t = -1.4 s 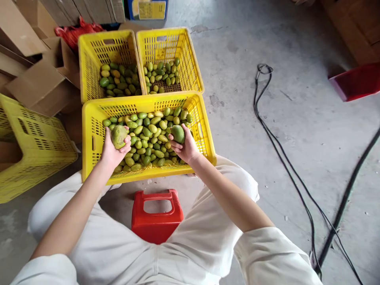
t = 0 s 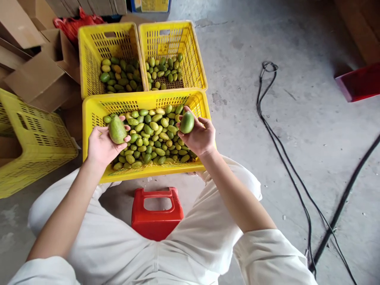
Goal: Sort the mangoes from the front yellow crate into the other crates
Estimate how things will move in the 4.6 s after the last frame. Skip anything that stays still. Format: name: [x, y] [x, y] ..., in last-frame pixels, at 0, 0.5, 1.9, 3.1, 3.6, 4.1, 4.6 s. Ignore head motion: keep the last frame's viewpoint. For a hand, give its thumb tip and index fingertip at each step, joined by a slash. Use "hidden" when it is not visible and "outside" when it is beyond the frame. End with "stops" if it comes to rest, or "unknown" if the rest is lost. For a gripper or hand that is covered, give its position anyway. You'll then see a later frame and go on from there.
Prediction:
blemished yellow-green mango: [117, 130] [113, 124] [119, 134] [123, 145] [123, 146] [99, 94] hidden
dark green mango: [187, 122] [188, 118] [188, 127] [170, 68] hidden hidden hidden
left hand: [109, 120]/[119, 116] [101, 107]/[114, 120] [115, 126]/[119, 126] [123, 143]/[121, 136] [123, 145]/[124, 139] [93, 89]/[98, 83] [106, 95]/[105, 93]
right hand: [193, 112]/[185, 112] [189, 108]/[185, 108] [186, 122]/[189, 122] [176, 70]/[173, 71] unknown

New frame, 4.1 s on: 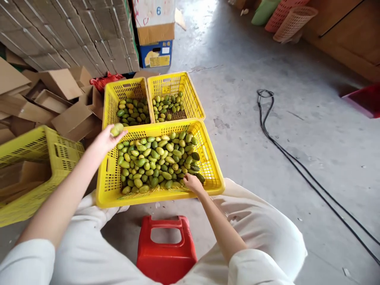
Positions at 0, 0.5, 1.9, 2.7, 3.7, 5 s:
pale yellow mango: hidden hidden [138, 175] [136, 161] [134, 154] [135, 161]
small green mango: hidden hidden [191, 170] [176, 158] [179, 150] [174, 154]
left hand: [114, 126]/[117, 121] [122, 128]/[122, 127] [146, 170]/[143, 170] [139, 165]/[138, 158] [132, 142]/[135, 150] [135, 152]/[137, 154]
right hand: [185, 178]/[182, 180] [186, 180]/[184, 181] [181, 174]/[185, 171] [173, 159]/[172, 157] [175, 143]/[170, 141] [170, 151]/[171, 149]

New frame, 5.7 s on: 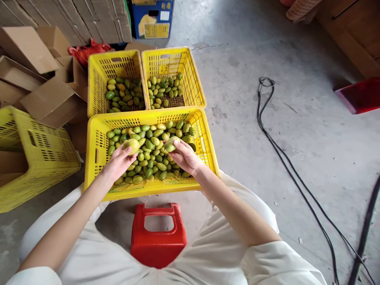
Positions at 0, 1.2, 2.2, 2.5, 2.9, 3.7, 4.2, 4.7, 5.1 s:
pale yellow mango: [131, 146] [126, 152] [130, 154] [135, 157] [135, 157] [125, 155] [126, 157] [128, 156] [130, 153]
small green mango: [172, 144] [170, 148] [170, 150] [174, 148] [168, 149] [171, 147] [169, 149] [172, 153] [167, 146]
left hand: [136, 146]/[131, 144] [116, 135]/[126, 144] [128, 144]/[134, 144] [132, 151]/[135, 150] [132, 153]/[137, 145] [123, 136]/[123, 148] [131, 145]/[128, 148] [124, 151]/[130, 147] [134, 144]/[132, 146]
right hand: [168, 139]/[169, 140] [166, 136]/[165, 143] [167, 140]/[167, 145] [164, 135]/[170, 147] [166, 147]/[165, 141] [167, 136]/[166, 143] [169, 152]/[164, 144] [166, 142]/[167, 146] [164, 143]/[159, 135]

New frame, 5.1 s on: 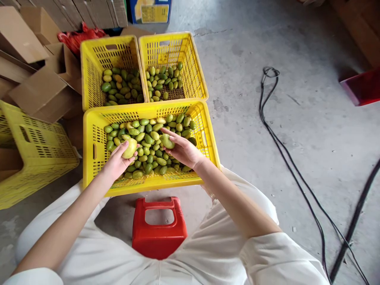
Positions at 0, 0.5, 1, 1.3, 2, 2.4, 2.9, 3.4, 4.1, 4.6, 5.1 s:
pale yellow mango: [129, 148] [130, 148] [130, 148] [130, 147] [132, 148] [134, 151] [130, 150] [129, 146] [121, 149] [120, 143] [121, 142]
small green mango: [167, 141] [178, 138] [172, 141] [170, 141] [173, 144] [174, 151] [169, 148] [179, 142] [174, 133] [179, 134] [181, 134]
left hand: [133, 139]/[130, 142] [134, 140]/[131, 143] [134, 140]/[132, 143] [128, 143]/[131, 141] [131, 143]/[128, 144] [136, 143]/[129, 145] [133, 138]/[130, 143] [126, 142]/[131, 139] [118, 137]/[123, 141] [116, 132]/[123, 132] [115, 128]/[114, 135]
right hand: [165, 138]/[159, 129] [172, 126]/[176, 133] [167, 139]/[166, 130] [158, 152]/[162, 131] [164, 127]/[162, 138] [160, 135]/[158, 145] [158, 145]/[157, 140] [171, 126]/[177, 136] [171, 130]/[176, 129] [179, 129]/[175, 125] [177, 123]/[172, 126]

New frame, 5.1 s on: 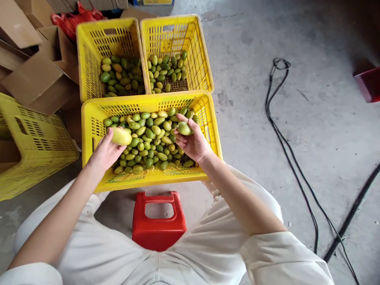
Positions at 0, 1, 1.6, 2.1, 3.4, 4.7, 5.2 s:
pale yellow mango: [121, 136] [107, 129] [97, 138] [106, 129] [113, 137] [119, 134] [123, 132]
small green mango: [185, 128] [183, 129] [188, 130] [175, 127] [186, 122] [181, 126] [185, 127]
left hand: [114, 121]/[114, 129] [101, 119]/[111, 122] [96, 122]/[99, 125] [98, 119]/[108, 117] [112, 126]/[116, 127] [112, 117]/[122, 127] [119, 125]/[120, 128]
right hand: [181, 116]/[175, 120] [183, 115]/[177, 123] [185, 111]/[180, 122] [174, 128]/[172, 118] [190, 111]/[180, 114] [179, 123]/[180, 114] [182, 115]/[180, 124]

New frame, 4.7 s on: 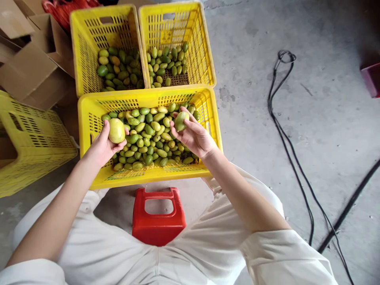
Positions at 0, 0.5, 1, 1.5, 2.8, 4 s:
left hand: [109, 112]/[119, 123] [116, 121]/[118, 124] [114, 117]/[120, 120] [112, 120]/[119, 121] [111, 115]/[114, 124] [116, 119]/[114, 118]
right hand: [179, 118]/[181, 109] [182, 110]/[180, 120] [181, 110]/[179, 112] [191, 104]/[179, 110] [184, 109]/[177, 113] [189, 103]/[184, 114]

